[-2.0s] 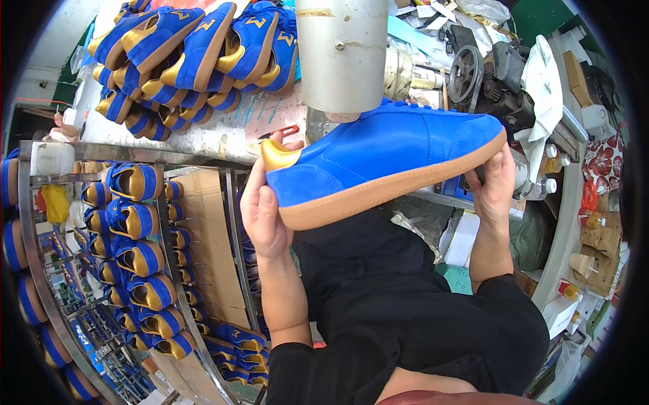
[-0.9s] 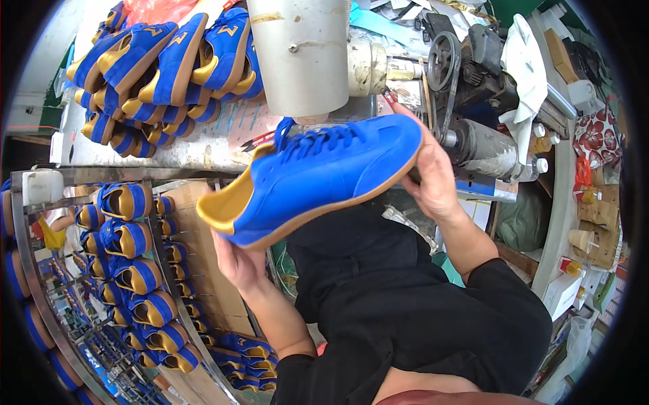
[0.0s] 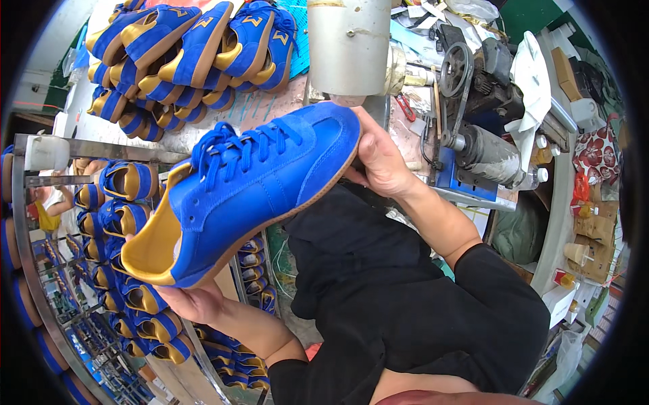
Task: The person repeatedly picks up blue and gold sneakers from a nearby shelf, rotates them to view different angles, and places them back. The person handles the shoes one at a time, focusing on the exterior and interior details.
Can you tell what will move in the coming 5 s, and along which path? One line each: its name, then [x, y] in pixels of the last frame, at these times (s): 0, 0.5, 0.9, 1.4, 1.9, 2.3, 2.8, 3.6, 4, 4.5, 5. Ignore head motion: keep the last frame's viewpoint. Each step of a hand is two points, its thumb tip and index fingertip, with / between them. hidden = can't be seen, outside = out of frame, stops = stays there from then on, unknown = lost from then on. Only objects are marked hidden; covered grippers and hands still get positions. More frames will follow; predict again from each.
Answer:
blue and gold sneaker: [248, 194] [265, 172] [286, 198] [301, 234] [311, 231] [313, 228] [364, 194] [379, 154] [376, 146] [369, 143] [379, 203]
left hand: [149, 287]/[139, 248] [151, 242]/[149, 205] [184, 263]/[188, 217] [222, 285]/[216, 246] [271, 287]/[229, 264] [281, 284]/[242, 266] [308, 251]/[243, 172] [307, 195]/[249, 106] [287, 160]/[252, 98] [277, 156]/[249, 97] [303, 231]/[308, 193]
right hand: [370, 135]/[327, 108] [395, 135]/[359, 105] [375, 204]/[354, 127] [373, 236]/[355, 178] [386, 201]/[371, 164] [405, 186]/[381, 154] [479, 176]/[451, 148] [495, 169]/[470, 140] [491, 166]/[467, 139] [494, 161]/[466, 134] [456, 146]/[430, 138]

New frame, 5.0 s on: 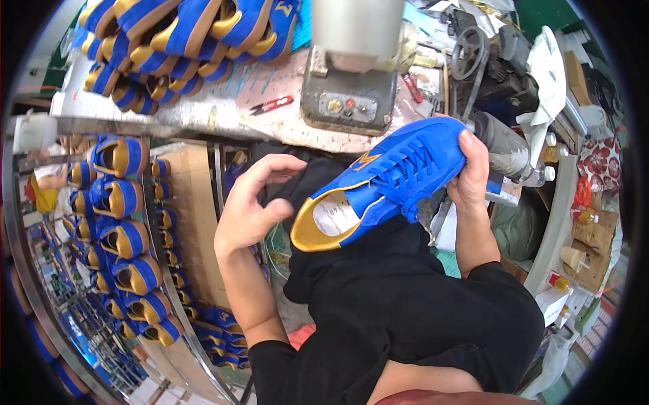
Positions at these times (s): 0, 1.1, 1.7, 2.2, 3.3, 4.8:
blue and gold sneaker: [380, 184] [360, 149] [349, 163] [322, 209] [240, 337] [133, 340]
blue and gold sneaker: hidden hidden hidden hidden [203, 362] [230, 316]
left hand: [297, 210]/[305, 169] [304, 100]/[308, 123] [307, 127]/[312, 140] [271, 266]/[249, 206] [288, 314]/[262, 314] [237, 307]/[235, 312]
right hand: [467, 132]/[439, 121] [454, 93]/[430, 108] [450, 104]/[426, 120] [420, 158]/[401, 121] [335, 173]/[322, 172] [327, 182]/[317, 183]

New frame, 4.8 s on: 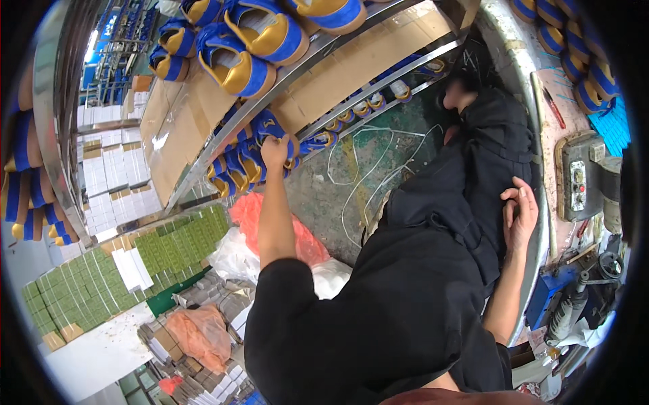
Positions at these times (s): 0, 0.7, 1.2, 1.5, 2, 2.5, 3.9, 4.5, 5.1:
blue and gold sneaker: [274, 137] [507, 220] [548, 230] [581, 240] [596, 233] [599, 233] [579, 184] [557, 220] [572, 222]
left hand: [292, 139]/[282, 140] [461, 235]/[473, 217] [528, 200]/[522, 167] [585, 222]/[572, 178] [612, 195]/[590, 160] [603, 144]/[602, 162] [525, 121]/[522, 44] [503, 205]/[524, 148] [545, 217]/[571, 135]
right hand: [523, 189]/[514, 178] [563, 233]/[552, 201] [574, 273]/[580, 247] [599, 283]/[602, 262] [607, 284]/[608, 266] [600, 298]/[600, 286] [593, 252]/[610, 209] [591, 272]/[600, 225] [596, 289]/[599, 246]

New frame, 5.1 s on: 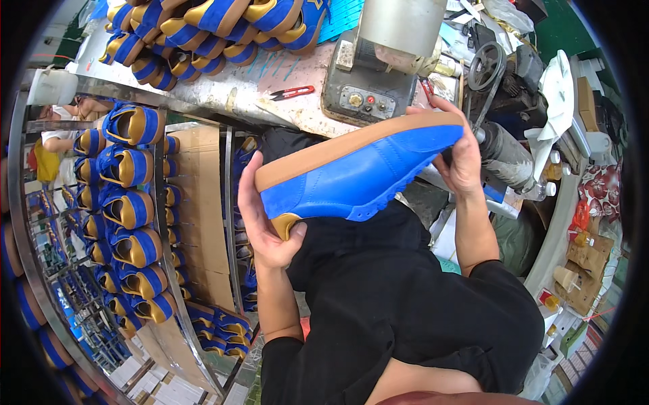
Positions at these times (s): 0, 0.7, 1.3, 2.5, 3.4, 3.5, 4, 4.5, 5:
blue and gold sneaker: [353, 170] [427, 116] [394, 110] [359, 185] [374, 153] [367, 151] [351, 170] [322, 206] [281, 243]
left hand: [308, 225]/[248, 166] [328, 140]/[300, 65] [272, 112]/[281, 77] [310, 213]/[306, 189] [343, 90]/[349, 113] [338, 86]/[346, 110] [247, 206]/[273, 171] [299, 277]/[252, 225] [285, 289]/[237, 272]
right hand: [470, 138]/[435, 98] [526, 142]/[500, 113] [496, 129]/[480, 98] [408, 126]/[402, 113] [447, 82]/[427, 88] [444, 83]/[424, 88] [432, 111]/[419, 97] [417, 127]/[379, 113] [324, 166]/[319, 137]

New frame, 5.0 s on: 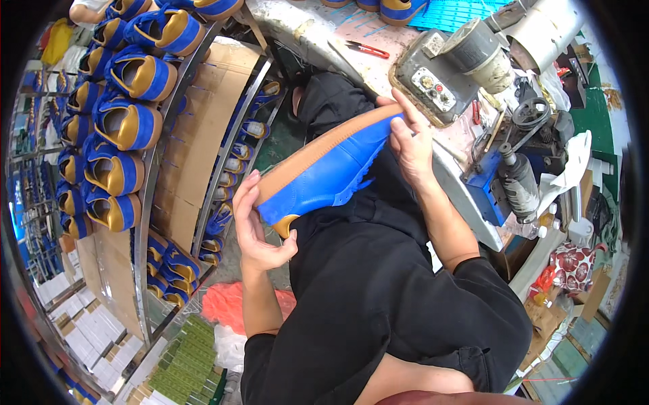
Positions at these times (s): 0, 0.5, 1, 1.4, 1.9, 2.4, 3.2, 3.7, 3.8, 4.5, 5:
blue and gold sneaker: [327, 170] [315, 177] [309, 194] [110, 278] [106, 237] [111, 240] stops
blue and gold sneaker: hidden hidden [154, 293] [166, 276] [175, 264] [181, 256] [303, 167] [402, 149] [418, 144] [454, 107] [446, 86]
left hand: [291, 230]/[256, 187] [292, 231]/[260, 190] [291, 244]/[273, 221] [145, 309]/[140, 314] [124, 245]/[120, 257] [197, 256]/[189, 264] [297, 231]/[288, 214] [361, 196]/[323, 119] [380, 179]/[330, 98] [456, 80]/[390, 12] [414, 24]/outside
right hand: [399, 116]/[393, 94] [371, 127]/[369, 110] [352, 109]/[346, 114] [335, 127]/[327, 129] [348, 128]/[338, 131] [360, 127]/[345, 130] [365, 135]/[351, 113] [482, 151]/[452, 126] [500, 155]/[468, 132] [531, 140]/[497, 125] [524, 124]/[496, 115]

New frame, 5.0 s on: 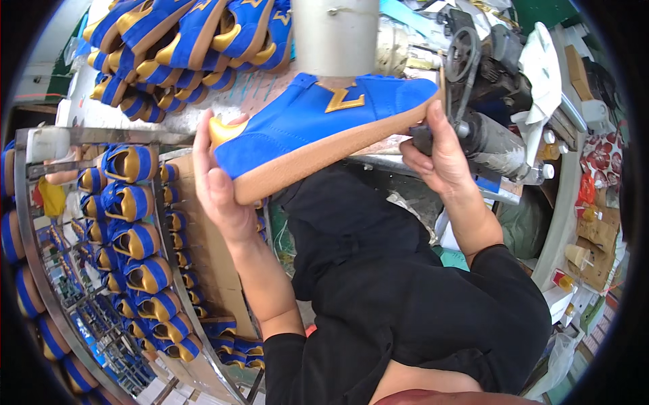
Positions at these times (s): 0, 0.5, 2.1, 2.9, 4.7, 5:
blue and gold sneaker: [324, 132] [315, 153] [314, 136] [339, 158] [256, 181] [277, 170]
left hand: [211, 169]/[209, 114] [205, 213]/[191, 154] [215, 179]/[209, 137] [257, 207]/[239, 164] [158, 288]/[137, 220] [191, 268]/[158, 210]
right hand: [439, 100]/[404, 111] [419, 118]/[391, 107] [400, 131]/[389, 92] [418, 163]/[413, 106] [346, 156]/[330, 78] [361, 167]/[353, 73]

